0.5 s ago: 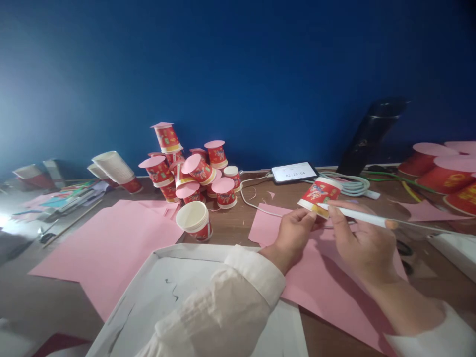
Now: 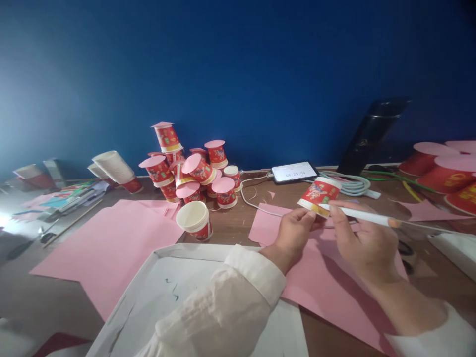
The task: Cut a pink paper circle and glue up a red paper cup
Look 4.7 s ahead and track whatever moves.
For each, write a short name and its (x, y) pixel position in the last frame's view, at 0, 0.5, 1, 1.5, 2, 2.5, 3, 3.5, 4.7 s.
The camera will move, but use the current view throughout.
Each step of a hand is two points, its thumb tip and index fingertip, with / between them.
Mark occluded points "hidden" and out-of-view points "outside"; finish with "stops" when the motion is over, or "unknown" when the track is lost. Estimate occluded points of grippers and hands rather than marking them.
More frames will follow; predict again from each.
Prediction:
red patterned paper cup: (320, 196) (315, 196) (315, 196) (315, 196) (318, 196) (316, 196) (332, 198) (342, 205) (329, 207)
white marker with orange end: (359, 215) (371, 215) (367, 213) (368, 212) (359, 214) (377, 214) (378, 212) (389, 215) (387, 215)
left hand: (323, 208)/(322, 215) (311, 207)/(317, 208) (313, 205)/(317, 208) (313, 207)/(317, 209) (318, 206)/(319, 211) (313, 205)/(316, 209) (328, 209)/(335, 214) (337, 214)/(332, 218) (319, 200)/(320, 197)
right hand: (334, 208)/(329, 203) (343, 207)/(335, 201) (341, 206)/(335, 202) (341, 206)/(335, 202) (334, 208)/(329, 204) (351, 201)/(349, 194) (357, 196)/(345, 191) (362, 187)/(347, 188) (363, 203)/(359, 190)

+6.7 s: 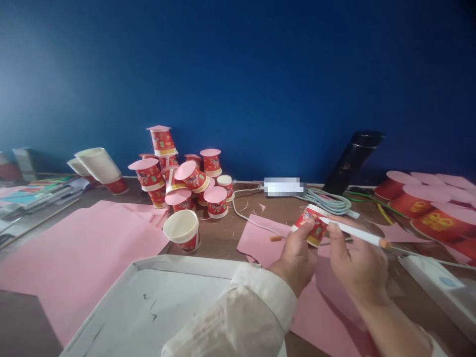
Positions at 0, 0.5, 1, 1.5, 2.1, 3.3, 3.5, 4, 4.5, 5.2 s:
white marker with orange end: (354, 232) (353, 232) (352, 231) (371, 234) (366, 232) (367, 232) (364, 231) (360, 230) stops
right hand: (331, 225)/(325, 217) (330, 226)/(323, 219) (330, 226)/(326, 219) (344, 224)/(340, 216) (340, 224)/(338, 215) (340, 224)/(339, 216) (340, 225)/(337, 217) (337, 226)/(334, 217) stops

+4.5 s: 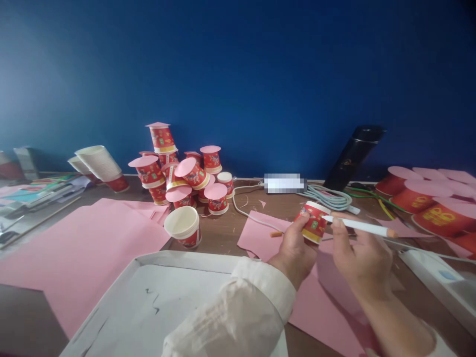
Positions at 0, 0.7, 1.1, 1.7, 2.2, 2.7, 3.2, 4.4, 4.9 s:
white marker with orange end: (358, 225) (357, 225) (357, 225) (355, 228) (352, 227) (354, 226) (354, 226) (367, 229) (367, 229)

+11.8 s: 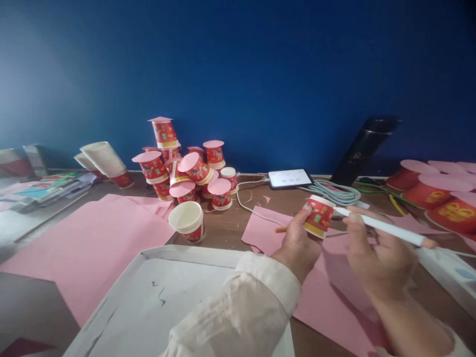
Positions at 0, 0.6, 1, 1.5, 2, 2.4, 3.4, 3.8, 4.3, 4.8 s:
red patterned paper cup: (318, 216) (325, 218) (327, 219) (330, 216) (328, 216) (321, 213) (326, 215) stops
white marker with orange end: (383, 226) (376, 227) (372, 228) (376, 225) (373, 225) (394, 222) (384, 225) stops
left hand: (308, 205)/(310, 205) (315, 207)/(322, 204) (317, 206)/(323, 205) (345, 215)/(343, 208) (360, 226)/(347, 216) (327, 212)/(322, 208) (332, 214)/(327, 209) (336, 214)/(330, 209) stops

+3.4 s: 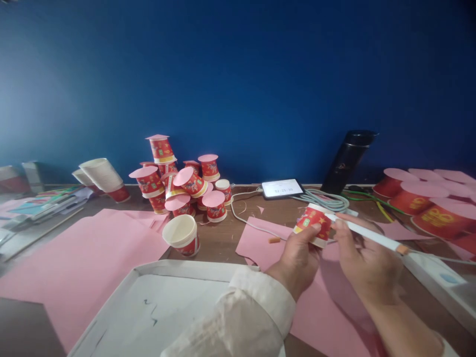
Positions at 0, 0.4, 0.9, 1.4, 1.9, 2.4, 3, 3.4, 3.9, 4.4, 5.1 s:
white marker with orange end: (366, 233) (365, 233) (365, 232) (364, 233) (363, 233) (362, 233) (361, 232) (359, 232) (380, 233) (376, 231) (372, 231)
right hand: (339, 221)/(335, 220) (339, 221)/(334, 217) (338, 222)/(334, 216) (337, 222)/(334, 217) (336, 222)/(332, 218) (335, 223)/(332, 219) (333, 224)/(331, 220) (333, 224)/(331, 220) (349, 219)/(344, 216) (348, 220)/(342, 216) (344, 221)/(339, 216)

